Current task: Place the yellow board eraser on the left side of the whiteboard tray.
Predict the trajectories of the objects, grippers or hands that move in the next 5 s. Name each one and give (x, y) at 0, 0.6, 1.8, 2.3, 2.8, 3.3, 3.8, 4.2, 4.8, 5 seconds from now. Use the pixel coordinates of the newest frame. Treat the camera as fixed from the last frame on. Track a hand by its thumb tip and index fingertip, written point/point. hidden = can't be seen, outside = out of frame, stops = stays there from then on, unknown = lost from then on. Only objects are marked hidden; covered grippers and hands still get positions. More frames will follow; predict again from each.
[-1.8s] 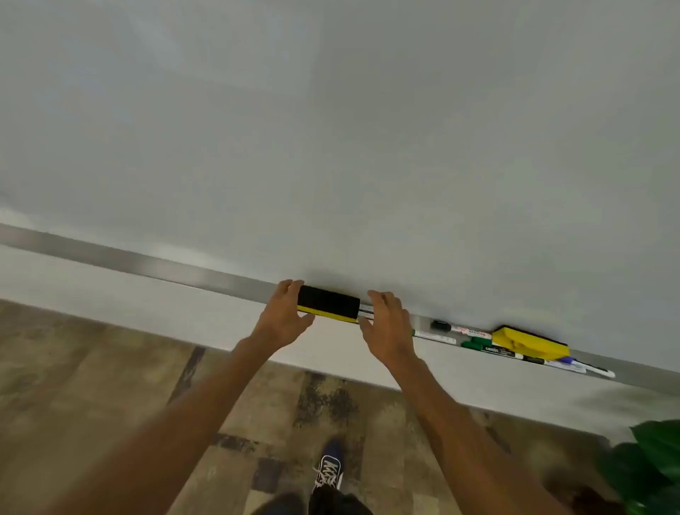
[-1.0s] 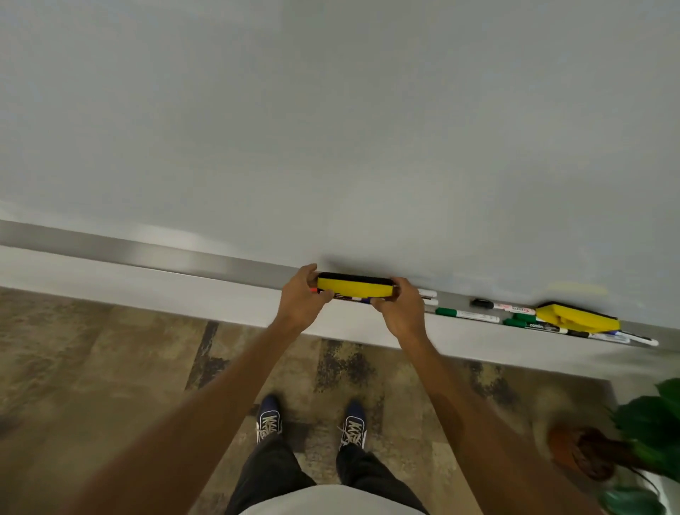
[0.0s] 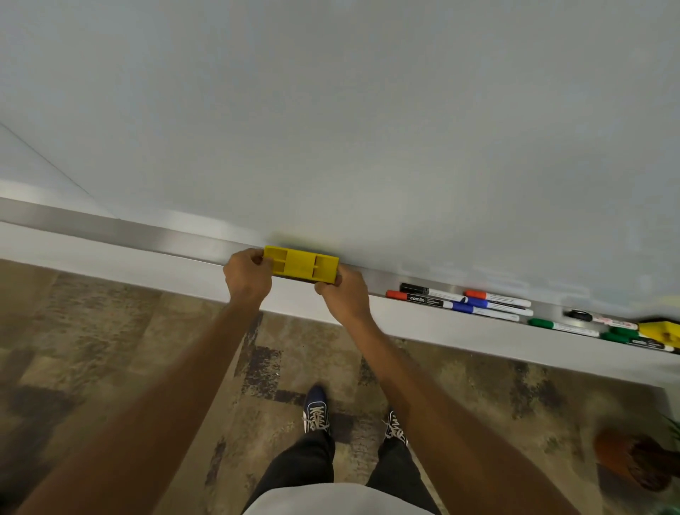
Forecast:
yellow board eraser: (301, 264) (274, 257) (261, 258) stops
yellow board eraser: (662, 332) (662, 332) (662, 332) (662, 332) (662, 332) (669, 337) (636, 330) (571, 315) (419, 285) (377, 279)
left hand: (264, 258)/(264, 253) (234, 258)/(239, 254) (406, 282)/(411, 269) (568, 311)/(574, 300) outside/(655, 309) outside/(673, 322) (666, 342)/(642, 307) (594, 315)/(568, 287) (412, 299)/(406, 256) (356, 287)/(348, 262)
right hand: (320, 288)/(321, 284) (279, 277)/(286, 277) (457, 280)/(453, 271) (642, 311)/(637, 301) outside outside outside (609, 343)/(631, 311) (452, 308)/(462, 278) (405, 302)/(414, 273)

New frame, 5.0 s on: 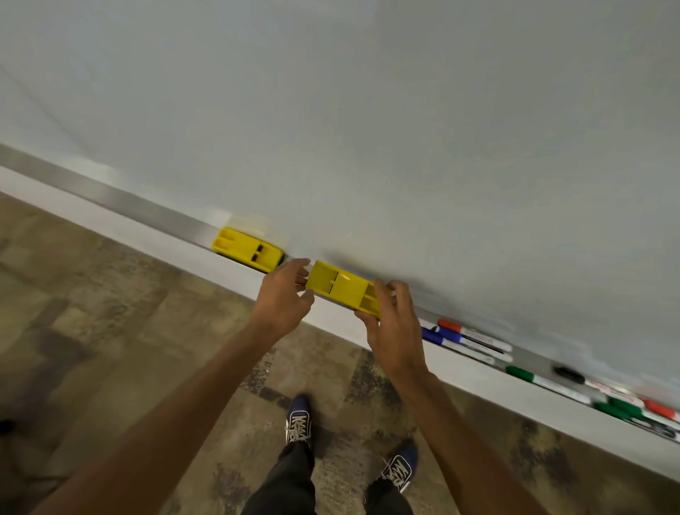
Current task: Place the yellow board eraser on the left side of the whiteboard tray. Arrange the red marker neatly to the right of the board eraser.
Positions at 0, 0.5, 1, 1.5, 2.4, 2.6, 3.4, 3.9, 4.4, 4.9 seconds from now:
yellow board eraser: (344, 288) (312, 276) (310, 278) (311, 276) (303, 274) stops
red marker with black label: (390, 320) (390, 320) (390, 320) (390, 320) (390, 320) (385, 318) (419, 341) (452, 356) stops
red-capped white marker: (475, 336) (475, 336) (475, 336) (475, 336) (475, 336) (475, 336) (458, 329) (466, 334) stops
left hand: (311, 290)/(310, 263) (272, 265)/(277, 267) (260, 264)/(271, 268) (264, 262)/(272, 266) (354, 314)/(354, 313) (363, 322)/(363, 324) (414, 330)/(422, 334) (449, 345)/(452, 346) (447, 353)/(453, 355) (449, 348)/(456, 349)
right hand: (358, 315)/(374, 287) (317, 297)/(330, 268) (317, 300)/(330, 273) (320, 298)/(332, 274) (398, 335)/(400, 322) (397, 331)/(398, 319) (472, 347)/(472, 335) (492, 353)/(486, 346) (491, 367)/(490, 350) (495, 362)/(491, 344)

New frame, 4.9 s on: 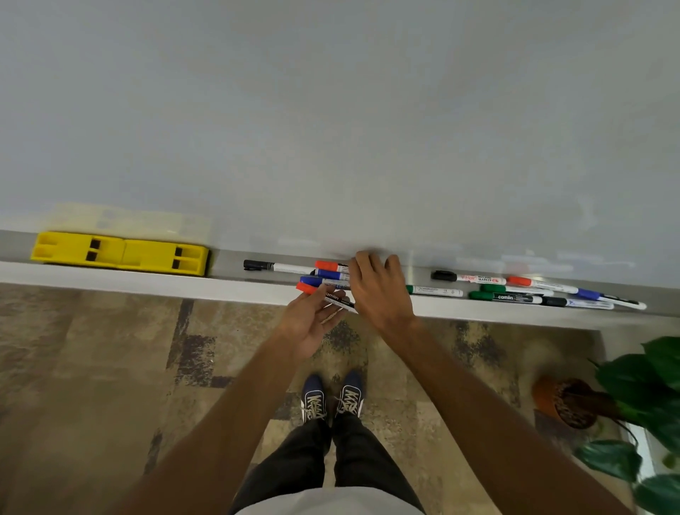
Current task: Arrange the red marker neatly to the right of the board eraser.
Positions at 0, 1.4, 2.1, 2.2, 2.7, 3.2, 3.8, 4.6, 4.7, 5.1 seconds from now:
red marker with black label: (328, 298) (492, 311) (530, 318) (527, 318) (465, 298) (329, 290) (240, 301) (265, 289) stops
red-capped white marker: (342, 269) (478, 303) (514, 311) (512, 310) (454, 286) (330, 278) (246, 291) (271, 280) stops
red-capped white marker: (543, 285) (541, 284) (540, 285) (535, 284) (457, 275) (329, 267) (246, 281) (271, 271) stops
black-capped white marker: (278, 268) (278, 268) (278, 268) (278, 268) (278, 268) (278, 268) (269, 265) (347, 268) (347, 268) (320, 267)
left hand: (326, 287)/(336, 286) (485, 293)/(485, 290) (523, 300)/(521, 296) (520, 299)/(517, 295) (458, 278)/(460, 270) (330, 270)/(330, 265) (237, 285)/(240, 282) (265, 275)/(267, 272) (267, 276)/(267, 272) (263, 273)/(234, 255)
right hand: (370, 287)/(363, 271) (587, 303)/(571, 291) (599, 308)/(590, 299) (586, 301)/(584, 296) (497, 300)/(490, 291) (371, 274)/(366, 274) (298, 268)/(291, 270) (398, 290)/(381, 271) (398, 292)/(383, 271) (355, 279)/(353, 270)

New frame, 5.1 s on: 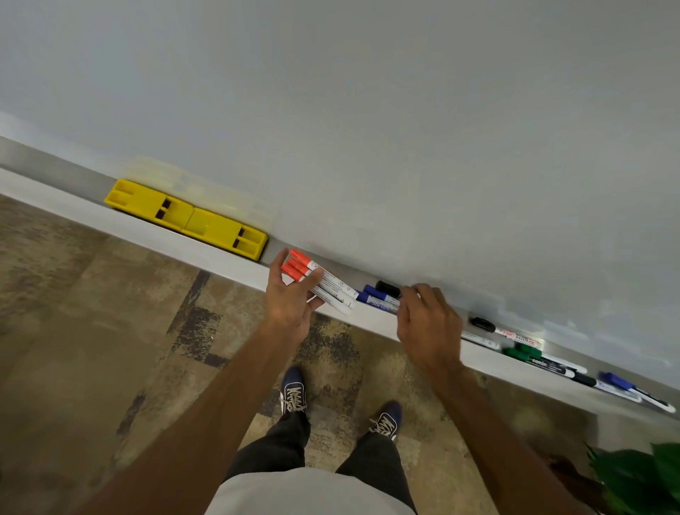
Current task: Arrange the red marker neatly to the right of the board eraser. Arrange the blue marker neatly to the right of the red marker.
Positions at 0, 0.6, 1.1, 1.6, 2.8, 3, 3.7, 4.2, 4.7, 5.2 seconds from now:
red marker with black label: (317, 290) (299, 282) (300, 272) (295, 273) (290, 270) stops
red-capped white marker: (321, 282) (302, 273) (304, 265) (299, 264) (293, 262) stops
red-capped white marker: (324, 274) (306, 264) (308, 258) (302, 255) (297, 254) stops
black-capped white marker: (395, 292) (395, 292) (395, 292) (395, 292) (386, 288) (412, 297) (434, 307) (469, 325) stops
left hand: (322, 277)/(297, 251) (299, 261)/(274, 246) (257, 257)/(241, 249) (314, 299)/(297, 256) (325, 297)/(314, 260) (348, 302)/(338, 273) (396, 315)/(392, 297) (409, 325)/(410, 302) (427, 333)/(428, 308) (535, 370)/(538, 349)
right hand: (406, 306)/(406, 297) (330, 283)/(332, 278) (329, 274)/(332, 266) (319, 268)/(324, 265) (395, 288)/(394, 289) (434, 320)/(428, 316) (463, 337)/(463, 330) (504, 349)/(495, 332) (549, 355)/(547, 353) (646, 396)/(641, 396)

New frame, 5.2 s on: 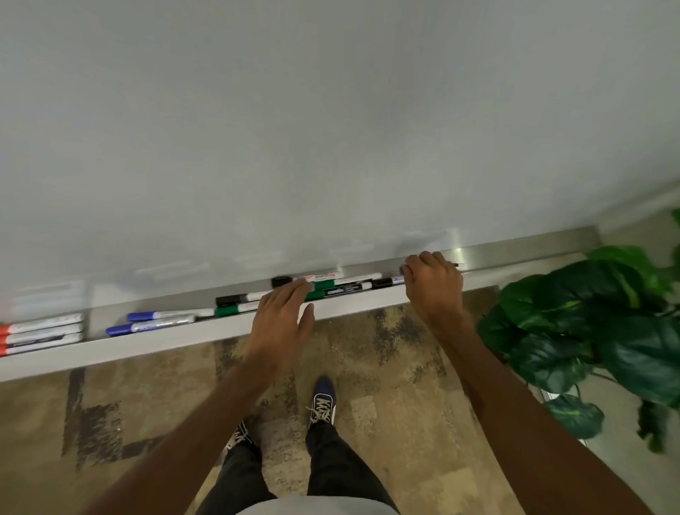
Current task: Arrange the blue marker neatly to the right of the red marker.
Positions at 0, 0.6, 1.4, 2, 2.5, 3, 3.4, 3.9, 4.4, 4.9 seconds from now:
blue-capped white marker: (151, 325) (151, 325) (151, 325) (151, 325) (151, 325) (141, 326) (135, 326) (95, 346) (86, 355) (67, 355)
blue-capped white marker: (170, 314) (170, 314) (170, 314) (170, 314) (170, 314) (154, 314) (153, 320) (123, 333) (112, 330) (76, 338)
blue marker with black label: (455, 265) (420, 269) (370, 276) (212, 336) (147, 376) (132, 376) (127, 373) (110, 359) (99, 360) (83, 359)
left hand: (307, 306)/(308, 284) (412, 282)/(406, 262) (373, 267)/(376, 270) (196, 327)/(188, 320) (111, 376)/(110, 366) (95, 375)/(91, 365) (90, 372)/(90, 362) (73, 359)/(80, 346) (61, 358)/(72, 348) (52, 352)/(58, 338)
right hand: (415, 272)/(415, 274) (456, 274)/(442, 261) (410, 289)/(403, 279) (249, 311)/(248, 304) (158, 331)/(153, 312) (159, 328)/(152, 306) (154, 331)/(143, 312) (108, 345)/(115, 342) (95, 344)/(95, 338) (64, 345)/(64, 337)

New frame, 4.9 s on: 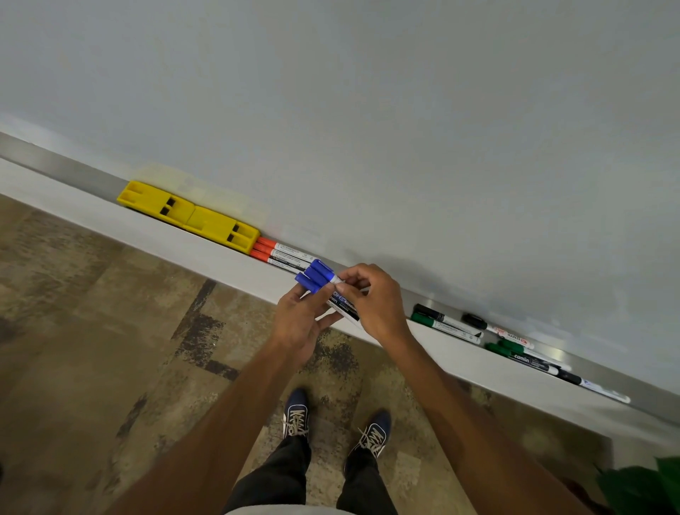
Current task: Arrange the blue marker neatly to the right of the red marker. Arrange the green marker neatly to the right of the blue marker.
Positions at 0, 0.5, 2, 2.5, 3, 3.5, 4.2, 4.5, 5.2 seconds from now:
blue-capped white marker: (330, 291) (328, 292) (351, 280) stops
blue-capped white marker: (338, 281) (335, 284) (356, 274) stops
blue marker with black label: (327, 298) (325, 299) (349, 288) stops
black-capped white marker: (447, 320) (447, 320) (447, 320) (447, 320) (447, 320) (447, 320) (445, 318) (443, 319) (443, 337)
left hand: (332, 285)/(335, 276) (333, 284)/(332, 281) (360, 312)/(345, 268) (355, 316)/(345, 271) (347, 320)/(341, 271) (376, 325)/(374, 278) (412, 337)/(412, 307) (423, 338)/(425, 317) (440, 330)/(443, 331)
right hand: (338, 284)/(340, 278) (340, 285)/(336, 272) (366, 286)/(365, 284) (372, 277)/(370, 278) (379, 282)/(377, 283) (432, 312)/(426, 307) (470, 338)/(456, 320) (461, 332)/(456, 316) (509, 347)/(503, 339)

